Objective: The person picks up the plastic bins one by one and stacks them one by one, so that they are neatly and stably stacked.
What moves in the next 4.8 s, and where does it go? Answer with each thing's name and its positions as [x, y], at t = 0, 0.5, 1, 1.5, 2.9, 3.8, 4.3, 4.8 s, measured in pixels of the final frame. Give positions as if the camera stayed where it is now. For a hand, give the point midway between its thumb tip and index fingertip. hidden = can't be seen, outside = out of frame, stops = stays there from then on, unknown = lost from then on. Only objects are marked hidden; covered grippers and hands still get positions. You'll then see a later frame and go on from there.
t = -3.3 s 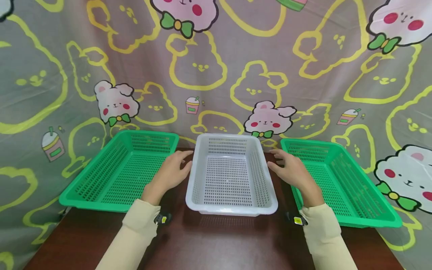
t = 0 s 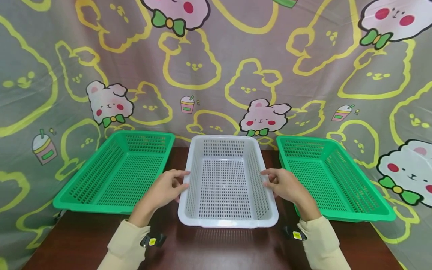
left hand: [189, 180] [188, 185] [187, 186] [188, 186] [184, 183] [166, 174] [149, 167] [128, 163]
right hand: [262, 180] [260, 185] [260, 186] [260, 186] [263, 184] [265, 167] [248, 157] [232, 151]

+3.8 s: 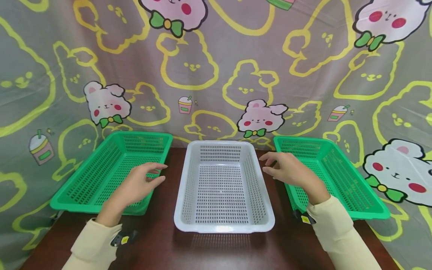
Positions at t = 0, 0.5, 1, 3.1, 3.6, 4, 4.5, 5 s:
green perforated plastic bin: [119, 173] [119, 173] [119, 173] [119, 173] [122, 176] [123, 175] [126, 167] [130, 163]
left hand: [164, 174] [147, 167] [126, 163] unknown
right hand: [262, 167] [246, 156] [230, 151] [156, 172] [154, 180] [158, 179] [164, 171] [169, 164]

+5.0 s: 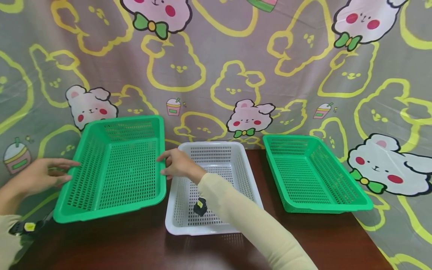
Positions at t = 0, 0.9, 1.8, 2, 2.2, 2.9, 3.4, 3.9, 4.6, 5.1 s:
green perforated plastic bin: [117, 168] [119, 156] [129, 147] [132, 146] [137, 144] [153, 144] [160, 144] [166, 145] [176, 146] [182, 148]
left hand: [73, 172] [69, 162] [82, 154] [85, 152] [91, 151] [106, 151] [114, 151] [119, 151] [128, 150] [135, 151]
right hand: [158, 167] [161, 159] [173, 146] [177, 144] [183, 143] [201, 143] [208, 144] [214, 143] [223, 143] [230, 146]

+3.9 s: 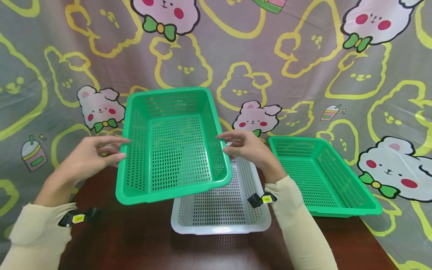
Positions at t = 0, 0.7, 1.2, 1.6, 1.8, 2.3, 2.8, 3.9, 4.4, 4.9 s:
green perforated plastic bin: [173, 145] [182, 146] [188, 148] [194, 149] [196, 151] [200, 153] [202, 154] [209, 160] [212, 163] [216, 167]
left hand: [127, 150] [136, 149] [143, 150] [149, 151] [152, 152] [155, 154] [158, 155] [166, 160] [170, 163] [174, 167]
right hand: [220, 144] [229, 144] [236, 147] [243, 150] [245, 151] [247, 154] [249, 155] [256, 162] [258, 166] [262, 170]

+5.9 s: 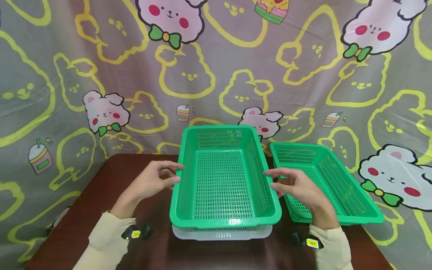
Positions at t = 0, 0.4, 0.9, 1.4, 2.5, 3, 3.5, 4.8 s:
green perforated plastic bin: [223, 176] [224, 180] [224, 184] [223, 185] [221, 188] stops
left hand: [181, 175] [183, 178] [184, 181] [184, 183] stops
right hand: [269, 180] [269, 184] [267, 187] [265, 190] [263, 192] stops

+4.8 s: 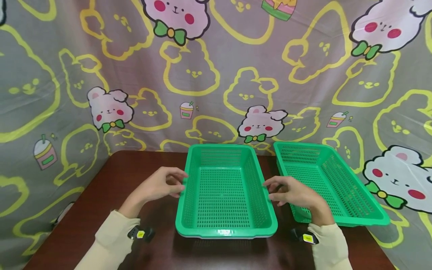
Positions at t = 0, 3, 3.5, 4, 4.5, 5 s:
green perforated plastic bin: [323, 183] [323, 183] [323, 184] [323, 174] [319, 164] [316, 152]
left hand: [186, 184] [295, 194] [296, 194] [290, 184] [284, 175] [278, 165]

